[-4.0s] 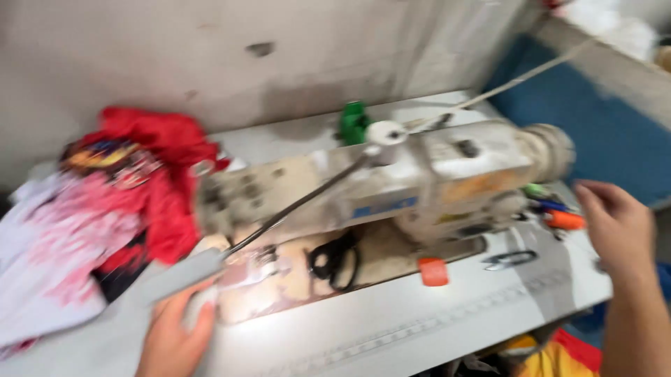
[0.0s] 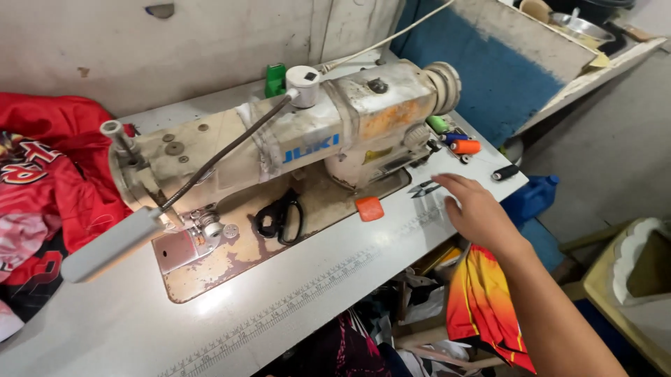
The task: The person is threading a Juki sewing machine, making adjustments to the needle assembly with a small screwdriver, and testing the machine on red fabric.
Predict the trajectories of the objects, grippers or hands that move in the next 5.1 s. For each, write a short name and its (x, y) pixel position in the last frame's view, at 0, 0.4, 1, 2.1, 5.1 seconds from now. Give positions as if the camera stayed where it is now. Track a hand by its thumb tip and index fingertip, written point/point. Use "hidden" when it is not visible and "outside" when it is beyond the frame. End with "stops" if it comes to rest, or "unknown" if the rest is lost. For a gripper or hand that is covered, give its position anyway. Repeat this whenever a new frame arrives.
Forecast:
black thread snips: (424, 188) (424, 195) (378, 327) (409, 201) (411, 208)
right hand: (447, 201)/(433, 178) (437, 198)/(434, 196) (372, 339)/(368, 316) (405, 206)/(407, 188) (294, 304)/(297, 300)

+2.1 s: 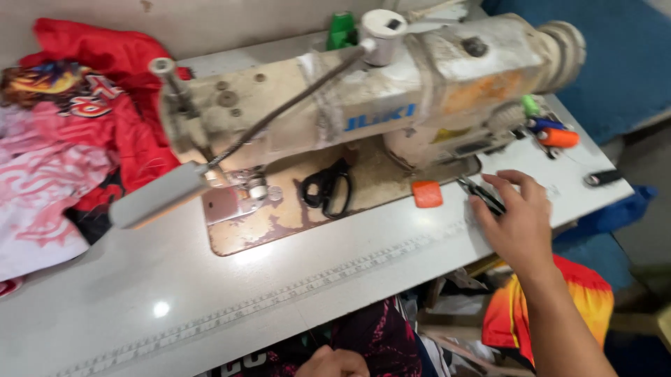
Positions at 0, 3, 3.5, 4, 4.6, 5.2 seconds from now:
right hand: (477, 201)/(483, 181) (335, 280)/(337, 276) (332, 278)/(333, 282) (377, 356)/(368, 349) (379, 359)/(372, 349) (371, 354)/(367, 338)

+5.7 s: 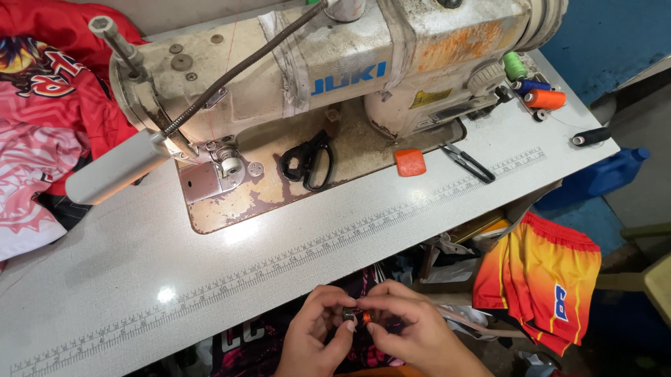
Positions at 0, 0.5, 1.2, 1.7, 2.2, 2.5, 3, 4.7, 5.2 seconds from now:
black thread snips: (469, 163) (469, 163) (469, 163) (469, 163) (459, 163) (402, 258) (387, 249) (390, 221) (390, 221)
small metal bobbin: (366, 316) (444, 258) (428, 275) (371, 279) (346, 260) (347, 256) (344, 258) (501, 77) (497, 75)
metal bobbin case: (350, 315) (354, 350) (335, 315) (344, 279) hidden hidden hidden hidden hidden
left hand: (351, 320)/(354, 306) (359, 354)/(353, 331) (351, 317)/(360, 308) (370, 283)/(373, 277) (340, 262)/(353, 258) stops
right hand: (367, 323)/(356, 304) (441, 257)/(444, 247) (431, 291)/(431, 280) (407, 278)/(403, 261) (476, 174)/(468, 167) (399, 265)/(395, 253) (380, 253)/(376, 239) (506, 73)/(507, 69) (500, 72)/(503, 65)

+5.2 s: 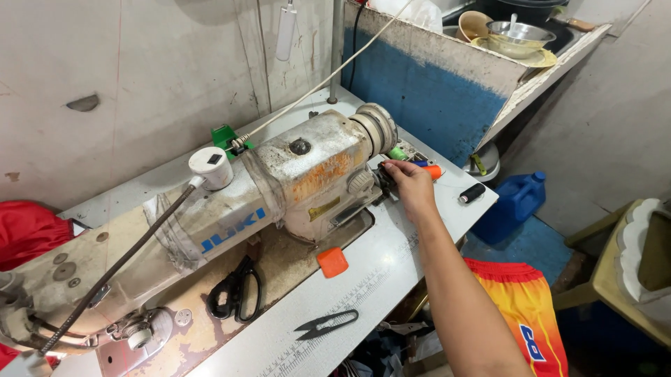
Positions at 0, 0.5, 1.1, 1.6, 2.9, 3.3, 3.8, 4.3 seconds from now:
right hand: (383, 165)/(384, 158) (394, 172)/(386, 165) (276, 374)/outside (475, 286)/(463, 287) (379, 163)/(384, 164) (389, 168)/(390, 175) (379, 162)/(384, 162) (372, 163)/(372, 155)

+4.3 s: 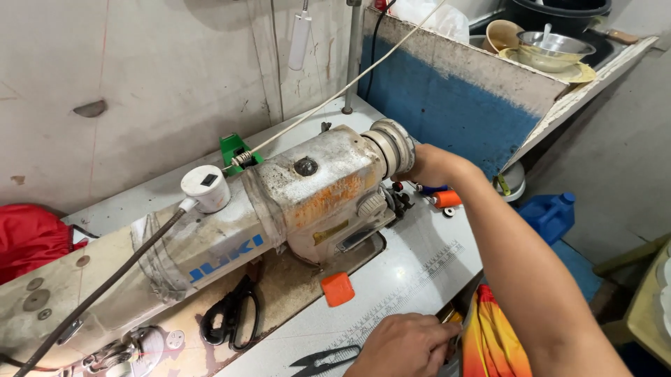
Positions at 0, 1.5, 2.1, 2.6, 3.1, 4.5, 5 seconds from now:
black thread spool: (495, 226) (495, 226) (495, 226) (495, 226) (495, 226) (442, 175) hidden
right hand: (391, 178)/(391, 169) (407, 190)/(407, 193) (392, 178)/(393, 168) (402, 183)/(398, 185) (419, 173)/(415, 173) (445, 172)/(440, 173) (406, 183)/(390, 191)

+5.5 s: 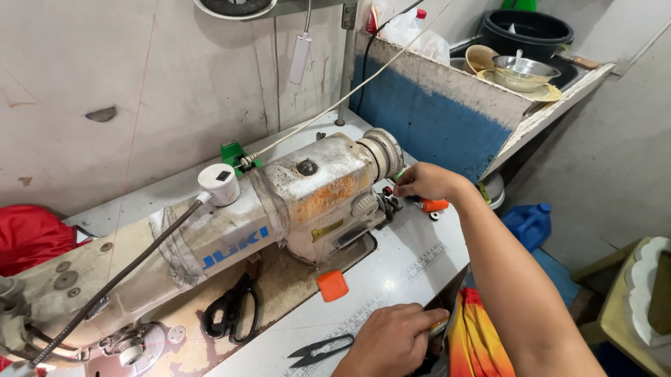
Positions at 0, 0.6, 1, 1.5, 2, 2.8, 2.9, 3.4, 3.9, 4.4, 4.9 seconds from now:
black thread snips: (322, 350) (322, 350) (322, 350) (322, 350) (322, 350) (322, 350) (323, 353) (419, 264) (455, 224) (422, 200) (442, 215)
left hand: (420, 330)/(447, 311) (422, 331)/(448, 315) (422, 330)/(447, 314) (423, 331)/(446, 313) (428, 334)/(448, 314) outside/(413, 363) outside/(404, 376) outside outside/(294, 373) outside/(302, 369) outside/(296, 376)
right hand: (394, 194)/(397, 198) (392, 194)/(383, 195) (395, 195)/(391, 198) (405, 196)/(394, 197) (406, 191)/(394, 187) (364, 359)/(336, 330) (335, 360)/(321, 332) (415, 266)/(420, 285) (449, 226)/(438, 230) (412, 201)/(404, 211) (438, 217)/(424, 225)

